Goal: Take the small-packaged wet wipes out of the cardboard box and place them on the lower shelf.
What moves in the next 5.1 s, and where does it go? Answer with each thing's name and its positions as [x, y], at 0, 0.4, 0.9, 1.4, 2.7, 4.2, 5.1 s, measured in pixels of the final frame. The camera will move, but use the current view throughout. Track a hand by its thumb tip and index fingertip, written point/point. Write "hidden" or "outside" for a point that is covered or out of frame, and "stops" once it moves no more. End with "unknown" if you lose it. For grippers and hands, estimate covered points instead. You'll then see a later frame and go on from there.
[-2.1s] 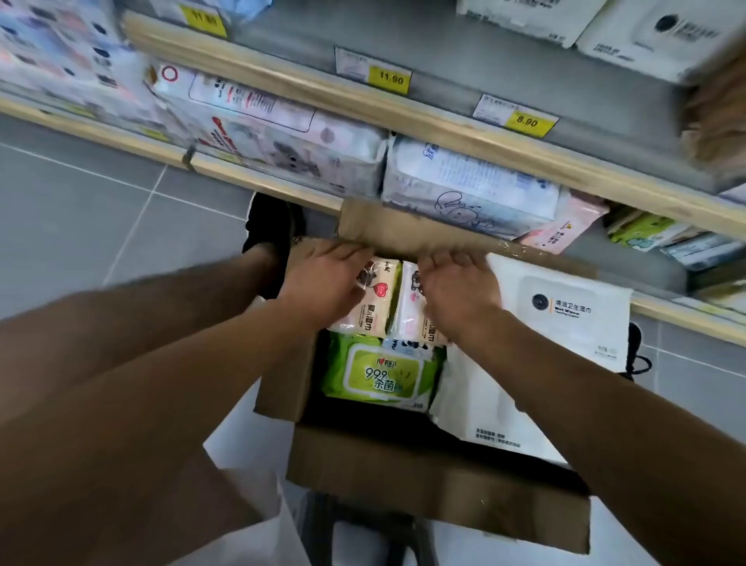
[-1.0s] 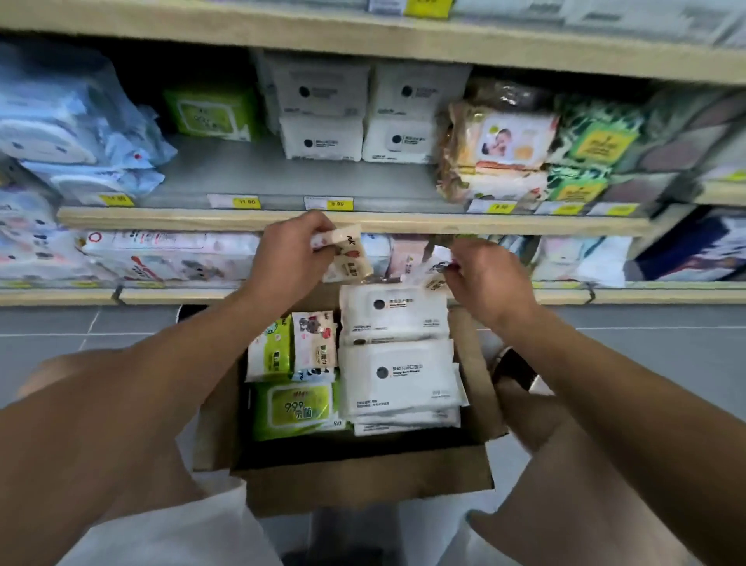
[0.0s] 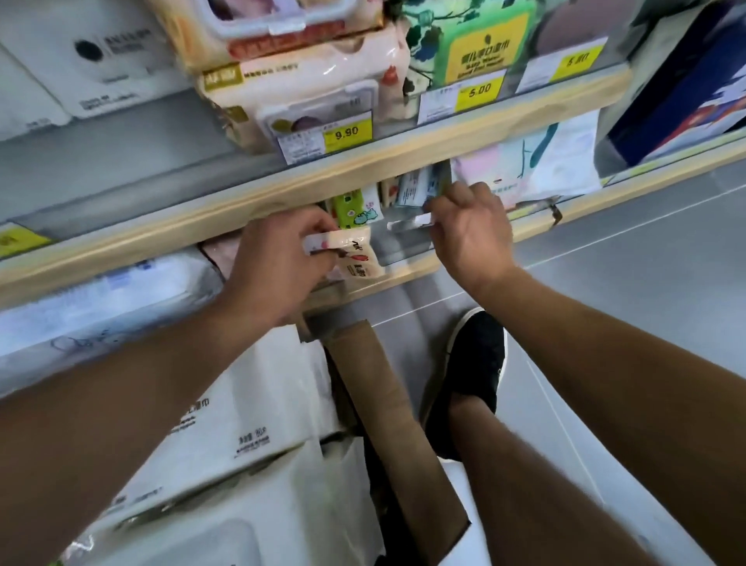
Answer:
beige mini wipes pack: [353, 253] [350, 258] [347, 262] [349, 261] [362, 226] [362, 198] [359, 210]
pale pink mini wipes pack: [414, 223] [406, 221] [405, 201] [413, 190] stops
left hand: [335, 253]/[339, 233] [336, 257]/[339, 241] [337, 259]/[341, 243] [338, 258]/[343, 242] [360, 229]/[360, 212] [384, 257]/[378, 201] outside
right hand: [444, 224]/[438, 215] [428, 215]/[427, 210] [431, 195]/[427, 183] [405, 237]/[424, 188] [408, 262]/[426, 206] [413, 268]/[423, 208] outside

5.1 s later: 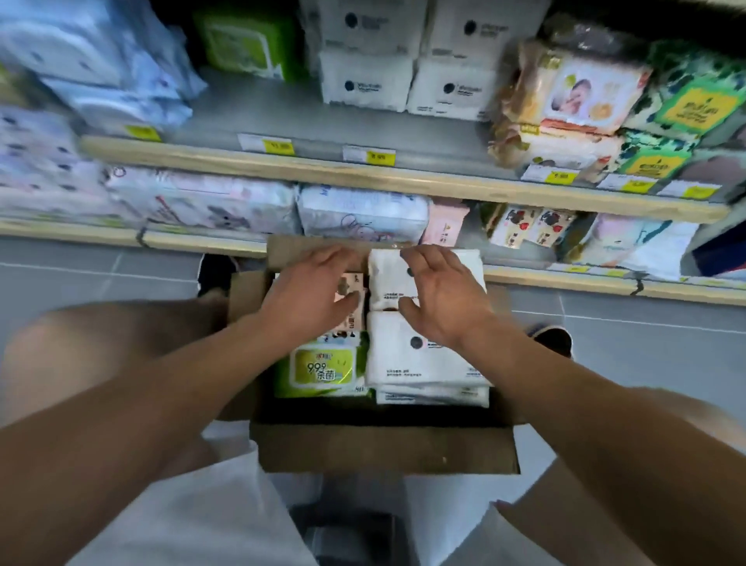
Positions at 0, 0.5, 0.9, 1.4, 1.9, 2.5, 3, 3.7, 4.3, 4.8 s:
green mini wipes pack: hidden [293, 301] [299, 304] [288, 292] [358, 231] [541, 243] [528, 244] [520, 250] [518, 248] [532, 242]
pale pink mini wipes pack: [349, 303] [349, 303] [343, 311] [337, 292] [446, 228] [578, 257] [545, 247] [548, 233] [557, 231] [557, 230]
left hand: [359, 291]/[352, 249] [285, 295]/[284, 266] [291, 293]/[297, 267] [282, 283]/[286, 264] [340, 225]/[345, 208] [532, 235]/[541, 227] [526, 238]/[534, 230] [519, 243]/[527, 237] [518, 242]/[525, 235] [532, 236]/[535, 226]
right hand: [401, 297]/[405, 249] [335, 298]/[327, 266] [338, 289]/[334, 257] [340, 274]/[333, 261] [475, 224]/[488, 218] [614, 258]/[613, 249] [569, 255]/[568, 243] [556, 252]/[562, 220] [546, 259]/[562, 236] [551, 273]/[567, 245]

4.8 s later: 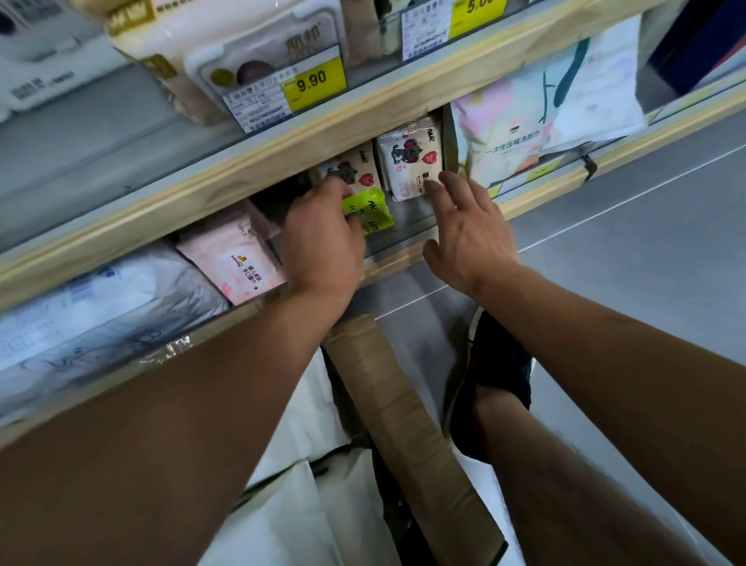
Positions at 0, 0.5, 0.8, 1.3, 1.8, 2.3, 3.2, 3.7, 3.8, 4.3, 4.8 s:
green mini wipes pack: [367, 210] [370, 195] [366, 188] [355, 184] stops
green mini wipes pack: outside outside outside outside outside outside outside outside outside hidden [207, 291]
blue panda mini wipes pack: outside outside outside outside outside outside outside outside outside hidden [451, 258]
left hand: [352, 209]/[348, 188] [361, 187]/[350, 155] [364, 219]/[348, 160] [362, 262]/[330, 179] outside outside outside outside outside unknown
right hand: [430, 238]/[432, 176] [418, 248]/[418, 185] [413, 253]/[414, 190] [397, 267]/[378, 174] outside outside [76, 554]/[39, 499] outside outside unknown

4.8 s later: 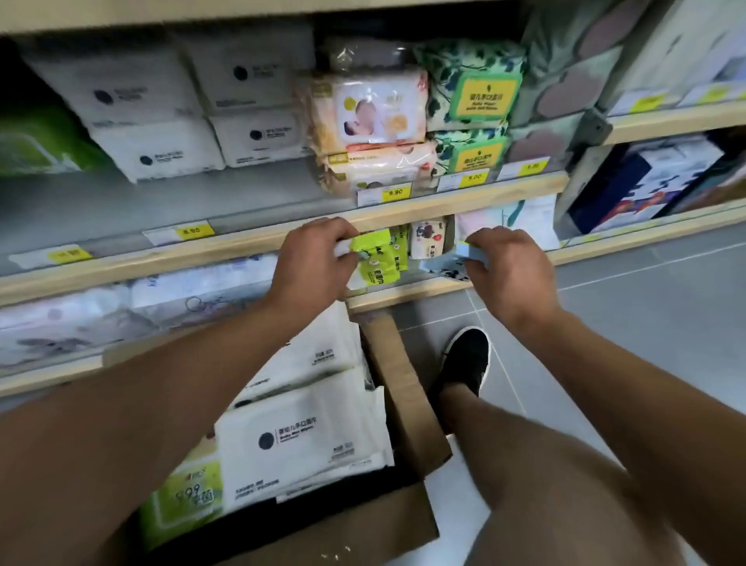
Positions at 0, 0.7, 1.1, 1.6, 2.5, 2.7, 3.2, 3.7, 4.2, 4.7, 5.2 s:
green mini wipes pack: [373, 259] [391, 266] [390, 266] [388, 268] [395, 260] [395, 261] [395, 250] stops
blue panda mini wipes pack: [452, 261] [428, 258] [422, 254] [426, 240] stops
beige mini wipes pack: [196, 425] [196, 425] [196, 425] [196, 425] [196, 425] [196, 425] [196, 425] [196, 425] [196, 425] [196, 425] [182, 417]
left hand: [349, 258]/[358, 242] [384, 260]/[384, 248] [381, 260]/[383, 247] [381, 260]/[383, 247] [384, 260]/[387, 249] [385, 256]/[387, 245] [394, 257]/[387, 229] [376, 284]/[371, 247] [155, 393]/[149, 343] [69, 438]/[69, 395] [137, 435]/[134, 389]
right hand: [479, 256]/[476, 251] [440, 262]/[435, 254] [438, 254]/[433, 246] [437, 266]/[428, 240] [431, 289]/[432, 259] [429, 294]/[431, 265] [430, 295]/[430, 264] [417, 299]/[412, 252] [224, 381]/[214, 323] [148, 431]/[143, 385] [189, 410]/[177, 375]

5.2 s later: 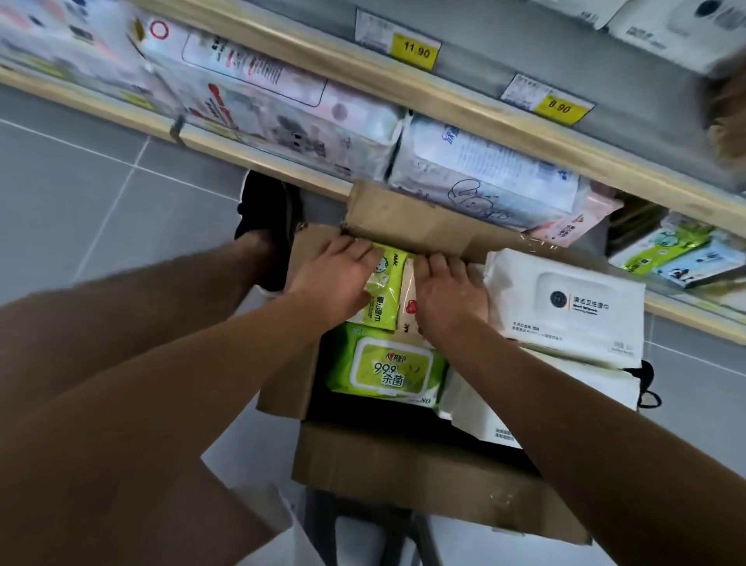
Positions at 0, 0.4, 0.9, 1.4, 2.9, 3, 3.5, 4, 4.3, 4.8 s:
green mini wipes pack: [380, 288] [377, 292] [389, 264] [717, 284] [655, 277] [657, 278] [685, 266] [659, 264] [669, 255] [663, 249]
beige mini wipes pack: [409, 300] [413, 304] [487, 279] outside [687, 277] [688, 275] [705, 268] stops
left hand: [370, 294]/[379, 245] [363, 276]/[375, 255] [374, 262]/[383, 243] outside [672, 268]/[686, 264] [673, 270]/[689, 266] [698, 262]/[707, 253] [671, 256]/[676, 248] [677, 255]/[692, 231] outside
right hand: [421, 299]/[420, 255] [431, 300]/[424, 260] [551, 290]/[533, 258] outside [731, 278]/[720, 273] [729, 282]/[721, 267] [677, 313]/[718, 273] [662, 317]/[706, 283] [672, 318]/[716, 283] outside

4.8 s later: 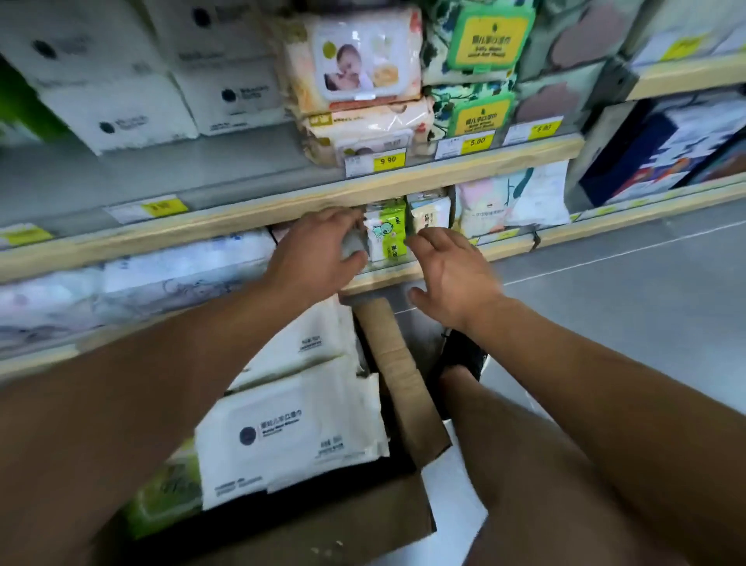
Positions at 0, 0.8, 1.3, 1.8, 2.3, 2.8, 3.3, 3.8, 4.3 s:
pale pink mini wipes pack: [141, 416] [141, 416] [141, 416] [137, 415] [63, 428] [34, 349] [327, 253] [375, 256] [378, 253]
beige mini wipes pack: [194, 394] [194, 394] [194, 394] [181, 406] [139, 416] [211, 299] [444, 253] [449, 233] [431, 236]
left hand: [364, 252]/[356, 211] [54, 427]/[49, 374] [94, 410]/[101, 370] [108, 412]/[110, 379] [22, 449]/[26, 430] outside [301, 255]/[305, 235] [363, 251]/[366, 237] [369, 249]/[374, 238]
right hand: [409, 287]/[407, 236] [132, 420]/[119, 367] [163, 406]/[157, 361] [178, 406]/[163, 368] [134, 393]/[124, 374] [227, 293]/[219, 276] [479, 248]/[471, 239] [477, 224]/[466, 218] [452, 231]/[440, 228]

